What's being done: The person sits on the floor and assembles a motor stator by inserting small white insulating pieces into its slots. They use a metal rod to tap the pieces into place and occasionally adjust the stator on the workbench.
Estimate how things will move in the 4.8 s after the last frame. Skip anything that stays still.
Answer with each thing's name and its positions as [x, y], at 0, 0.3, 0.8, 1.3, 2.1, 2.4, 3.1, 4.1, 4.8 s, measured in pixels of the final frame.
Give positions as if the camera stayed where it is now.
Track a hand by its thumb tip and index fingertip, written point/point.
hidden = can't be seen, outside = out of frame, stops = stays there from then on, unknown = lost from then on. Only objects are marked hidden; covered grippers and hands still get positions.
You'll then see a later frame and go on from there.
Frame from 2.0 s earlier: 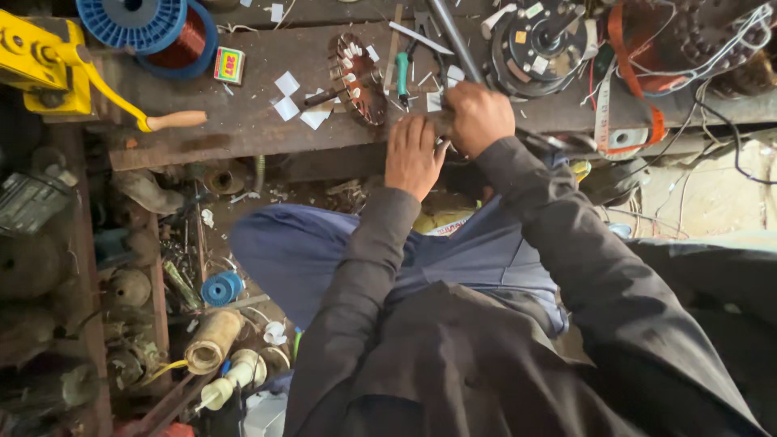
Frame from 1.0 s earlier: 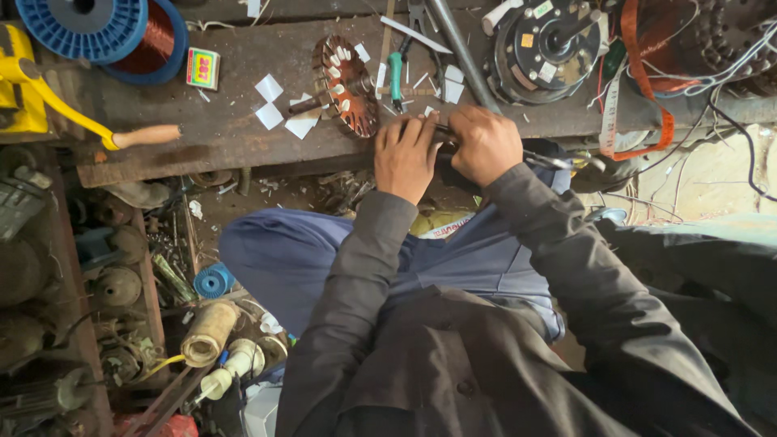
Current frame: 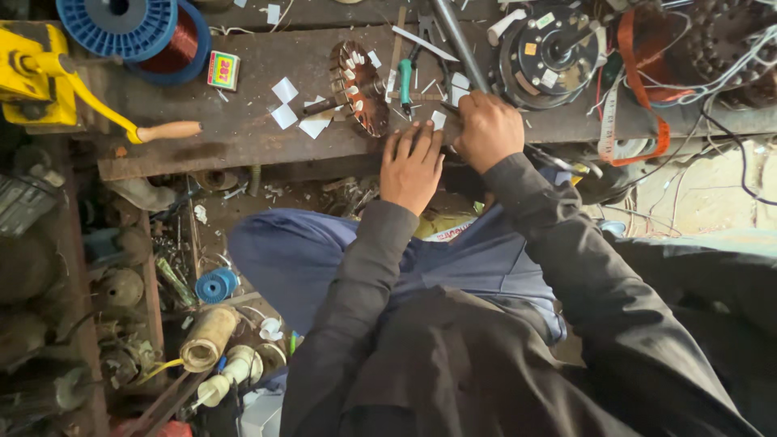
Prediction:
copper-wound stator with shaft: [359, 89] [359, 89] [359, 89] [359, 89] [359, 89] [359, 89] [353, 102] stops
large metal scissors: [512, 144] [514, 218] [478, 276] stops
small white insulating piece: [438, 120] [435, 130] [430, 173] [425, 217] [411, 223] [398, 156] [353, 118] hidden hidden
left hand: [439, 156]/[437, 131] [436, 154]/[439, 139] [442, 224]/[443, 216] [417, 226]/[414, 214] [405, 227]/[404, 219] [374, 168]/[352, 156] [345, 126]/[333, 117] [330, 131]/[335, 123] [333, 130]/[339, 122]
right hand: [464, 131]/[466, 116] [496, 215]/[503, 194] [470, 228]/[457, 219] [437, 221]/[439, 206] [423, 237]/[415, 224] [407, 165]/[407, 148] [371, 128]/[364, 115] [369, 136]/[357, 117] [352, 156]/[357, 119]

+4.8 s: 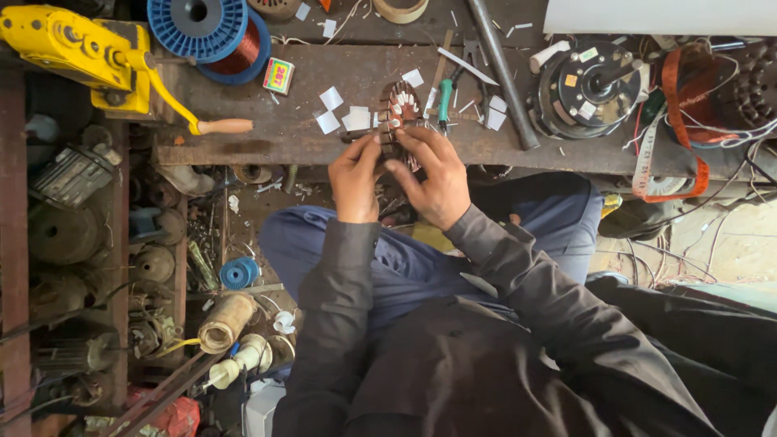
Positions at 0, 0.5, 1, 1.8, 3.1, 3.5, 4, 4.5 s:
copper-wound stator with shaft: [399, 121] [393, 120] [393, 122] [424, 107] [396, 119] [394, 122] [394, 123] [398, 129]
left hand: [374, 140]/[380, 133] [372, 143]/[378, 135] [373, 143]/[377, 134] [429, 127]/[425, 111] [384, 139]/[388, 137] [380, 143]/[385, 137] [381, 149]/[388, 138] [395, 161]/[373, 140]
right hand: [391, 167]/[401, 133] [388, 166]/[397, 131] [386, 165]/[397, 130] [448, 136]/[453, 102] [406, 129]/[413, 129] [412, 135]/[416, 133] [407, 137]/[410, 129] [460, 193]/[458, 183]

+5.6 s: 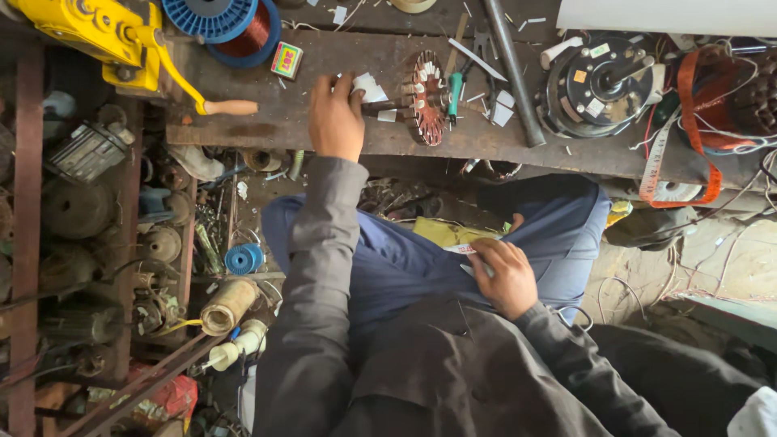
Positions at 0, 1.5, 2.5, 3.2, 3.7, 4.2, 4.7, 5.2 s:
small white insulating piece: hidden [318, 90] [455, 262] [445, 240] [449, 215] [456, 237] [462, 250] [463, 251]
left hand: [360, 94]/[351, 75] [315, 90]/[313, 84] [446, 262]/[449, 253] [440, 240]/[441, 233] [442, 217]/[443, 214] [444, 229]/[448, 233] [450, 239]/[452, 236] [452, 252]/[450, 237]
right hand: [473, 256]/[473, 246] [429, 138]/[437, 99] [468, 273]/[471, 264] [459, 245]/[459, 238] [463, 217]/[468, 211] [461, 227]/[460, 220] [467, 261]/[474, 246] [478, 252]/[476, 240]

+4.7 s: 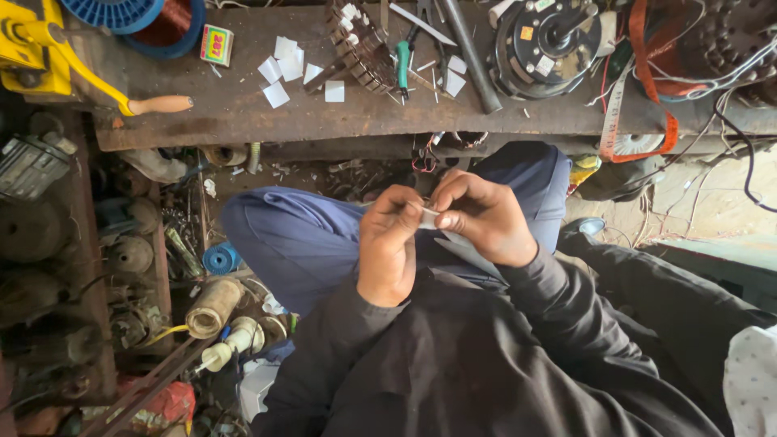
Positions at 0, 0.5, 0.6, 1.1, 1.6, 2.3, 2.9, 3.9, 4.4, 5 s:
large metal scissors: [474, 256] [474, 256] [474, 256] [474, 256] [474, 256] [474, 256] [474, 256] [534, 254] [516, 138] [512, 124]
small white insulating piece: [427, 217] [429, 219] [431, 217] [425, 205] [421, 200] [431, 225] [438, 216] [428, 100] stops
left hand: [414, 208]/[416, 205] [419, 222]/[415, 207] [423, 221]/[420, 210] [416, 210]/[414, 205] [414, 209]/[412, 196] [427, 222]/[426, 222] [431, 203]/[430, 203] [430, 139]/[430, 114] [422, 140]/[431, 113] [424, 145]/[433, 115]
right hand: [434, 229]/[439, 211] [445, 218]/[440, 206] [443, 224]/[439, 211] [433, 216]/[435, 202] [435, 201]/[438, 195] [436, 216]/[438, 208] [450, 219]/[452, 215] [495, 233]/[500, 223] [466, 125]/[470, 115] [467, 117]/[465, 101]

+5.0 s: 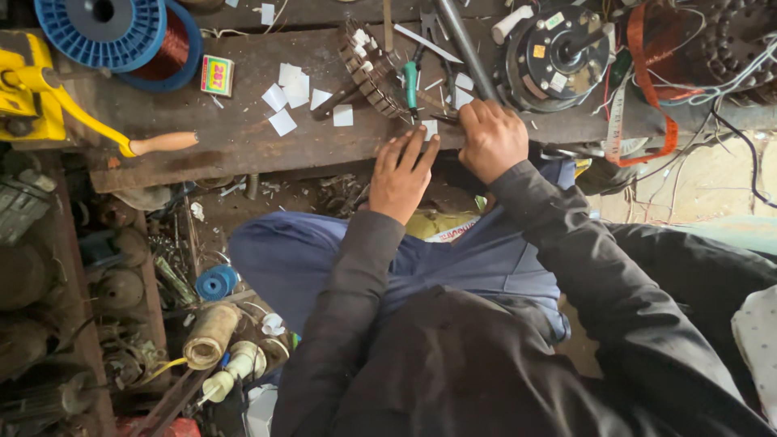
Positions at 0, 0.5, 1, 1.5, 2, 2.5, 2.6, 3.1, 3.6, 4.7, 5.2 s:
large metal scissors: [516, 143] [517, 146] [520, 163] [526, 217] [534, 206] [518, 158] [517, 158] [520, 154] [520, 159] [518, 264] [503, 283]
small white insulating piece: [429, 127] [430, 123] [430, 126] [431, 123] [431, 123] [427, 122] [427, 123] [427, 123] [431, 122] [422, 145] [457, 240]
left hand: [426, 165]/[435, 136] [431, 140]/[429, 116] [423, 147]/[434, 119] [441, 133]/[427, 113] [436, 128]/[417, 122] [437, 162]/[429, 132] [436, 163]/[429, 132] [437, 163]/[429, 133] [429, 147]/[431, 128] [423, 160]/[430, 145] [451, 233]/[455, 225]
right hand: [469, 136]/[467, 121] [467, 146]/[465, 134] [471, 168]/[471, 155] [482, 214]/[476, 202] [484, 191]/[483, 182] [463, 144]/[466, 137] [464, 146]/[464, 139] [461, 152]/[463, 138] [464, 140]/[466, 129] [477, 253]/[482, 232] [460, 223]/[446, 215]

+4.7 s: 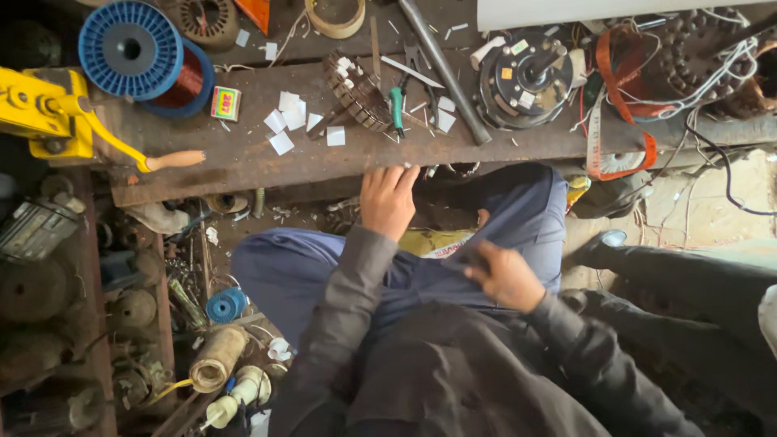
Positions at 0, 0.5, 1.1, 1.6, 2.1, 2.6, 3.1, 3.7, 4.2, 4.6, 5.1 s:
copper-wound stator with shaft: [357, 91] [357, 91] [357, 91] [357, 91] [348, 89] [346, 91] [349, 96] [361, 119] stops
large metal scissors: [500, 273] [479, 290] stops
small white insulating piece: [408, 165] [442, 251] [433, 246] [406, 207] [360, 95] [355, 97] hidden hidden hidden hidden hidden
small white insulating piece: [335, 136] [335, 136] [335, 136] [335, 136] [335, 136] [335, 136] [335, 136] [335, 136] [340, 149] [382, 212] [421, 241]
left hand: [410, 179]/[416, 165] [437, 246]/[441, 238] [424, 246]/[421, 240] [396, 210]/[393, 205] [349, 112]/[337, 104] [350, 115]/[341, 105] [342, 120]/[345, 112] [339, 160]/[320, 146] [364, 174]/[339, 154] [380, 215]/[373, 211] [415, 242]/[416, 232]
right hand: [466, 267]/[471, 246] [445, 236]/[433, 230] [439, 264]/[440, 243] [420, 208]/[415, 191] [372, 98]/[363, 86] [367, 102]/[361, 84] [379, 121]/[365, 99] [439, 214]/[433, 200] [426, 230]/[418, 218] [401, 225]/[398, 200] [432, 246]/[429, 242]

